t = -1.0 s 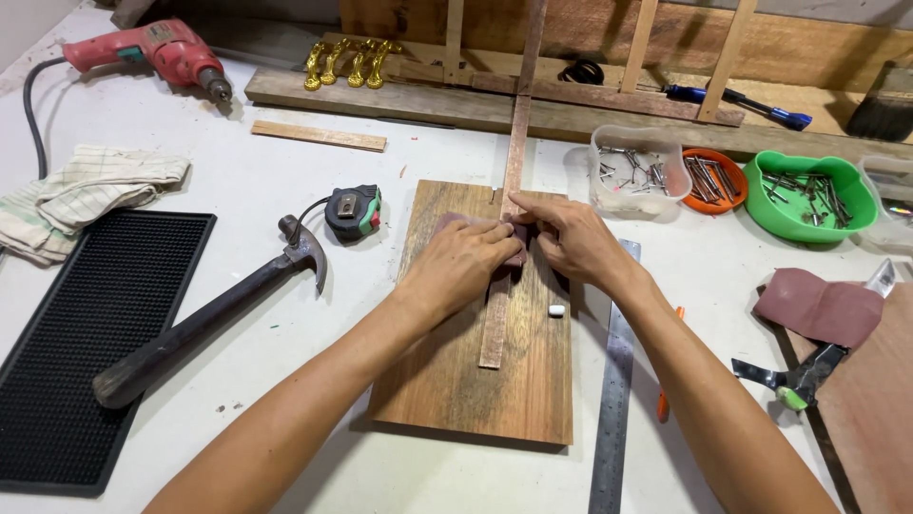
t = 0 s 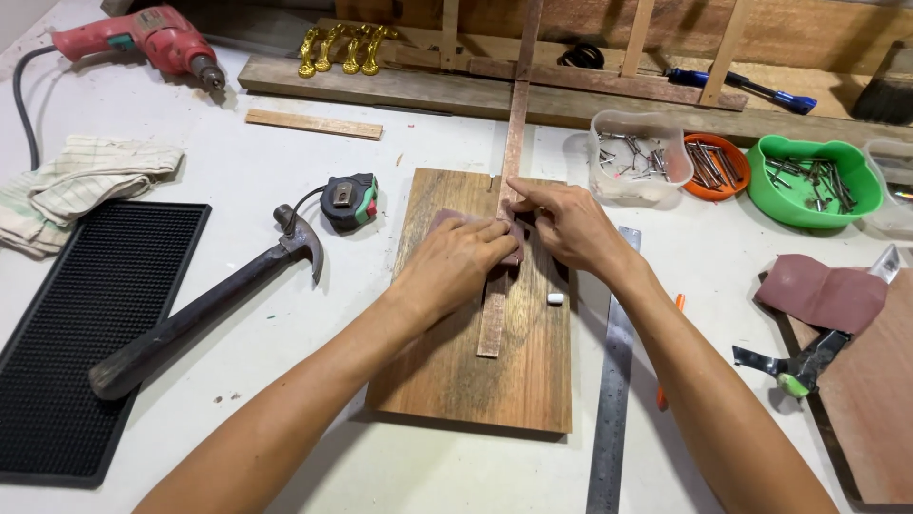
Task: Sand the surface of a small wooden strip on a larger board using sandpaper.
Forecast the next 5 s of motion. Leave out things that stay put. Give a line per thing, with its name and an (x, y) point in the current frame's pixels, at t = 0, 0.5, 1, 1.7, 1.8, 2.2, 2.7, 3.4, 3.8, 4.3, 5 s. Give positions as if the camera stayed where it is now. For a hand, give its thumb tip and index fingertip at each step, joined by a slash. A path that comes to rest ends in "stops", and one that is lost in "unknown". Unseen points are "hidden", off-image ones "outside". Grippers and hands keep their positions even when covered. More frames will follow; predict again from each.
small folded maroon sandpaper: (476, 236) (470, 306) (471, 259) (466, 307) (462, 326) (474, 240) (475, 277) (475, 241) (474, 273) (472, 293) (469, 314)
left hand: (494, 252)/(507, 240) (474, 324)/(505, 304) (486, 278)/(502, 255) (480, 330)/(497, 310) (478, 354)/(495, 331) (490, 254)/(504, 230) (490, 302)/(506, 287) (485, 261)/(503, 245) (480, 292)/(508, 275) (483, 310)/(505, 294) (479, 334)/(506, 313)
right hand: (547, 214)/(508, 177) (548, 220)/(511, 177) (548, 216)/(511, 178) (535, 229)/(508, 193) (530, 230)/(505, 196) (545, 221)/(508, 181) (539, 225)/(513, 183) (544, 221)/(509, 180) (548, 223)/(514, 184) (553, 219)/(510, 183) (557, 226)/(515, 180)

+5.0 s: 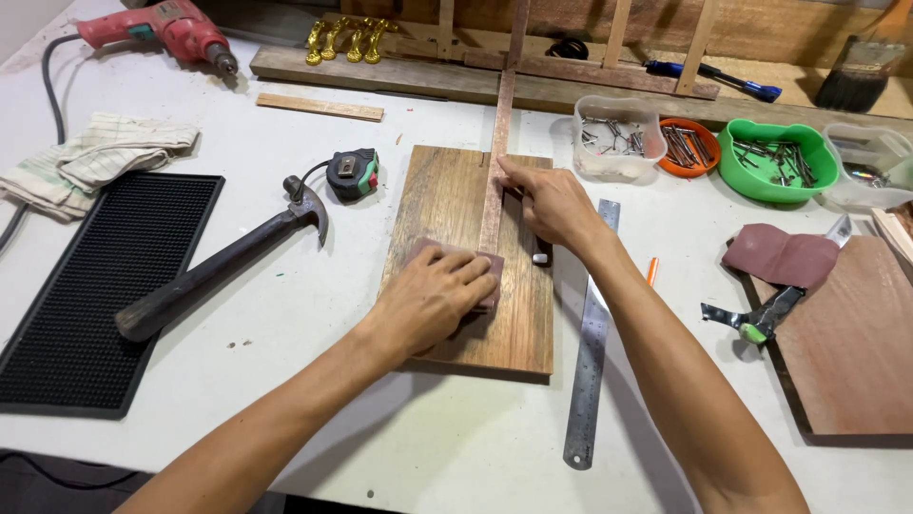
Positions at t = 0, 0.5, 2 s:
small folded maroon sandpaper: (455, 274) (464, 246) (697, 289)
left hand: (464, 293)/(489, 273) (479, 270)/(493, 249) (689, 296)/(728, 284)
right hand: (537, 197)/(499, 154) (533, 186)/(494, 148) (739, 302)/(729, 259)

